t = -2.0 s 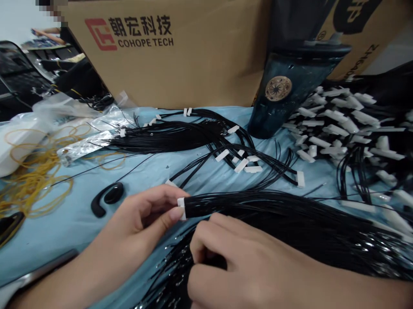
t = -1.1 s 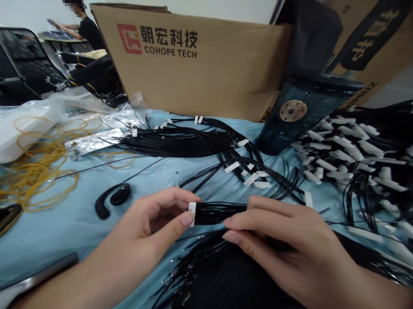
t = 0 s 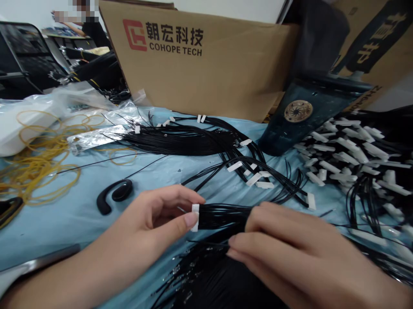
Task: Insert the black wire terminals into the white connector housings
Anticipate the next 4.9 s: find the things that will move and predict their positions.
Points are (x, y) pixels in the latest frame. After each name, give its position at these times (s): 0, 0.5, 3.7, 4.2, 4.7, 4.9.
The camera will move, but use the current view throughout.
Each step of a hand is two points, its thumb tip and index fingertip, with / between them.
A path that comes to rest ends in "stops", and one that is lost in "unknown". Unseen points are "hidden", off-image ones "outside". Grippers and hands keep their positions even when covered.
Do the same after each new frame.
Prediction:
right hand: (245, 235)/(241, 259) (255, 212)/(260, 237) unknown

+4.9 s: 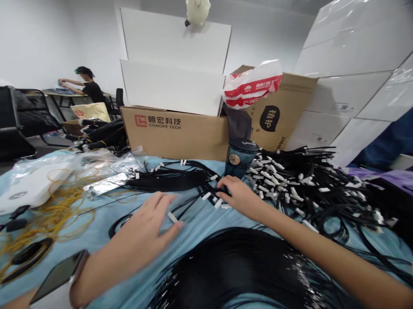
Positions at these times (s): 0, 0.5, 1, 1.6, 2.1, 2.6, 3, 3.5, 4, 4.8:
black wire with metal terminal: hidden hidden (180, 222) (185, 212) (185, 215) (185, 215) (185, 216) (186, 218) stops
left hand: (181, 222)/(182, 206) (177, 214)/(177, 212) (174, 200)/(176, 201) (177, 210)/(177, 214) (176, 213)/(177, 218) (178, 213)/(180, 216) (179, 214)/(180, 218) (180, 216)/(181, 218) (180, 217)/(180, 221) (180, 220)/(182, 223)
right hand: (214, 192)/(214, 189) (182, 282)/(190, 283) (186, 218)/(191, 228) (189, 210)/(192, 221) (191, 212)/(194, 225) (192, 212)/(195, 225) (192, 214)/(195, 227) (193, 216)/(195, 229) stops

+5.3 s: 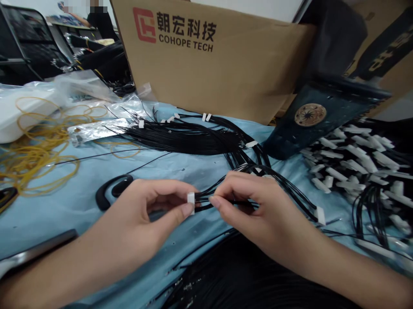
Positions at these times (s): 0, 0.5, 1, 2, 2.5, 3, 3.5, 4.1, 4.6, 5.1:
black wire harness with white connectors: (213, 191) (219, 187) (224, 182) (218, 178) (218, 178) (217, 178) (220, 185) (221, 180) stops
black wire with metal terminal: (206, 201) (203, 209) hidden hidden hidden hidden hidden hidden hidden hidden
black wire with metal terminal: hidden hidden hidden (221, 193) (225, 184) (226, 185) (223, 190) hidden hidden hidden
left hand: (197, 203)/(202, 205) (201, 207)/(205, 210) (208, 199)/(198, 204) (196, 189)/(195, 188) (201, 194)/(197, 190) (200, 192)/(197, 189) (204, 200)/(203, 194) (199, 188)/(197, 186) (206, 194)/(197, 192) (200, 186)/(197, 188)
right hand: (217, 197)/(218, 216) (209, 205)/(216, 225) (220, 221)/(226, 236) (234, 190)/(237, 212) (237, 179)/(236, 201) (239, 182)/(242, 208) (234, 190)/(231, 213) (214, 287)/(228, 294) (226, 239)/(227, 268) (226, 243)/(214, 265)

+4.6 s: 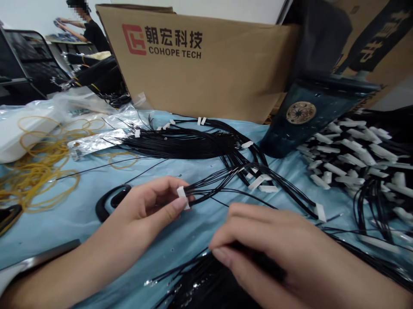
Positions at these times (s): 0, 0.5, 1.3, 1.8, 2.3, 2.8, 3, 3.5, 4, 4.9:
black wire harness with white connectors: (216, 182) (215, 182) (213, 181) (214, 182) (215, 183) (214, 183) (216, 185) (218, 189) (219, 193) (221, 197)
small bunch of black wires with metal terminals: (197, 258) (193, 258) (224, 200) (225, 205) (226, 203) (225, 208) (224, 206) (225, 207) (226, 208) (215, 215)
left hand: (201, 200)/(193, 198) (196, 192)/(193, 194) (197, 202)/(192, 189) (193, 202)/(193, 189) (192, 200)/(195, 193) (190, 199)/(193, 191) (195, 201)/(196, 194) (196, 206)/(200, 199) (196, 212)/(201, 209) (196, 215)/(203, 217)
right hand: (223, 244)/(224, 273) (224, 248)/(213, 270) (238, 197)/(237, 213) (238, 201)/(237, 223) (239, 201)/(238, 221) (237, 202)/(236, 225) (239, 201)/(238, 224) (240, 206)/(239, 225) (239, 203)/(240, 224) (228, 213)/(228, 232)

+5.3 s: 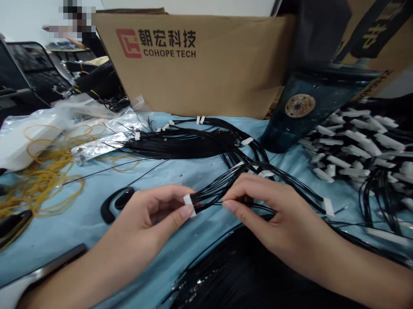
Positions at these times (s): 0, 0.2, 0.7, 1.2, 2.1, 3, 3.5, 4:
small bunch of black wires with metal terminals: (217, 203) (232, 191) (227, 202) (228, 219) (206, 199) (207, 202) (205, 208) hidden
left hand: (201, 208)/(199, 211) (202, 195)/(200, 191) (195, 198)/(196, 199) (189, 192)/(193, 194) (191, 199)/(195, 190) (195, 202)/(199, 192) (199, 210)/(203, 205) (195, 208)/(200, 200)
right hand: (228, 197)/(225, 214) (241, 177)/(240, 191) (248, 204)/(246, 215) (270, 232)/(249, 243) (231, 206)/(214, 210) (229, 206)/(217, 215) (225, 208)/(220, 231) (213, 264)/(225, 292)

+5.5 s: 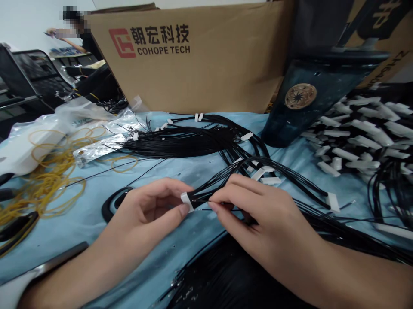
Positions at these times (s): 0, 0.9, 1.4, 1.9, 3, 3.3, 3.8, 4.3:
black wire harness with white connectors: (218, 183) (216, 185) (215, 191) (218, 184) (250, 164) (225, 204) (218, 204) (208, 215)
left hand: (191, 206)/(198, 198) (191, 205)/(195, 199) (194, 212)/(200, 209) (193, 209)/(195, 198) (162, 179)/(156, 186) (181, 196)/(195, 203) (192, 199)/(196, 180) (194, 212)/(199, 195)
right hand: (219, 199)/(212, 218) (220, 206)/(214, 228) (217, 204)/(213, 223) (214, 221)/(210, 215) (349, 154)/(348, 153) (273, 231)/(275, 255) (256, 232)/(262, 252) (217, 211)/(213, 225)

